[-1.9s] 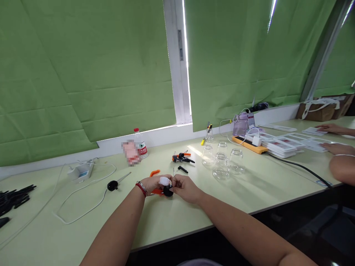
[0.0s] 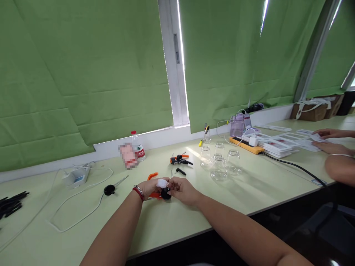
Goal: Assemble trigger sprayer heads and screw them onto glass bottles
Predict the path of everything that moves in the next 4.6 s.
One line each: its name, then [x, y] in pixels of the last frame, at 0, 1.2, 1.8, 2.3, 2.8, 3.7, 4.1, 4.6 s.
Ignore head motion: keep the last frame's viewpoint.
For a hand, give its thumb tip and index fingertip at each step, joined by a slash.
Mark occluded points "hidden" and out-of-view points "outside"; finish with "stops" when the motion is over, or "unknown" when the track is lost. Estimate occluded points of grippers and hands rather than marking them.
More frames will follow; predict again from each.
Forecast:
black sprayer head with orange trigger: [165, 194] [166, 184] stops
left hand: [168, 186]/[174, 185] [175, 196]/[168, 175] [174, 195]/[168, 178] [175, 195]/[168, 179] stops
right hand: [170, 194]/[170, 190] [171, 188]/[172, 186] [172, 188]/[172, 188] [172, 188]/[172, 189] stops

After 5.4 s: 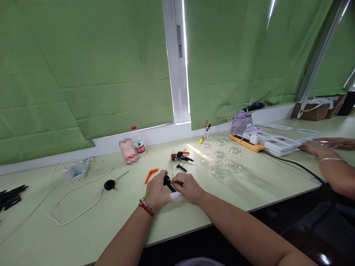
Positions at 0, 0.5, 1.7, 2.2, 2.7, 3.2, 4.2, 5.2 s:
black sprayer head with orange trigger: [168, 182] [168, 182] [167, 181] [167, 181] [168, 181] [168, 181] [169, 182] [164, 170]
left hand: [176, 192]/[169, 177] [176, 191]/[170, 177] [175, 191]/[169, 176] [175, 190]/[169, 176] [175, 190]/[170, 177] [176, 191]/[170, 177] [178, 192]/[170, 177] [169, 184]/[158, 163]

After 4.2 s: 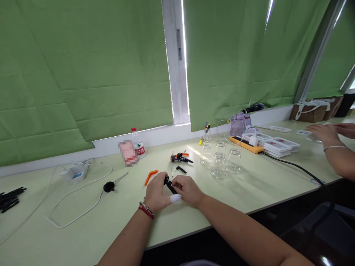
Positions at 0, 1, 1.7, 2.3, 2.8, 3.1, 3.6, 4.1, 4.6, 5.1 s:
black sprayer head with orange trigger: [169, 183] [164, 172] [157, 163] stops
orange trigger lever: [150, 174] [150, 174] [150, 174] [150, 174] [151, 174] [153, 180] [165, 184] [172, 176] stops
black pump cap with dip tube: [109, 187] [109, 187] [109, 187] [109, 187] [111, 183] [116, 181] [122, 182] [138, 179] stops
left hand: [177, 194]/[170, 179] [169, 186]/[158, 165] [157, 184]/[155, 175] [134, 174]/[129, 172] [124, 181]/[120, 180] [121, 181]/[110, 178] [127, 183]/[122, 178] [138, 180]/[142, 176] [139, 184]/[140, 174] [142, 183]/[142, 179]
right hand: [176, 188]/[174, 189] [172, 185]/[174, 189] [165, 165]/[167, 166] [172, 169]/[168, 167] [146, 187]/[149, 186] [158, 191]/[158, 194] [172, 191]/[168, 183] [173, 182]/[171, 178] stops

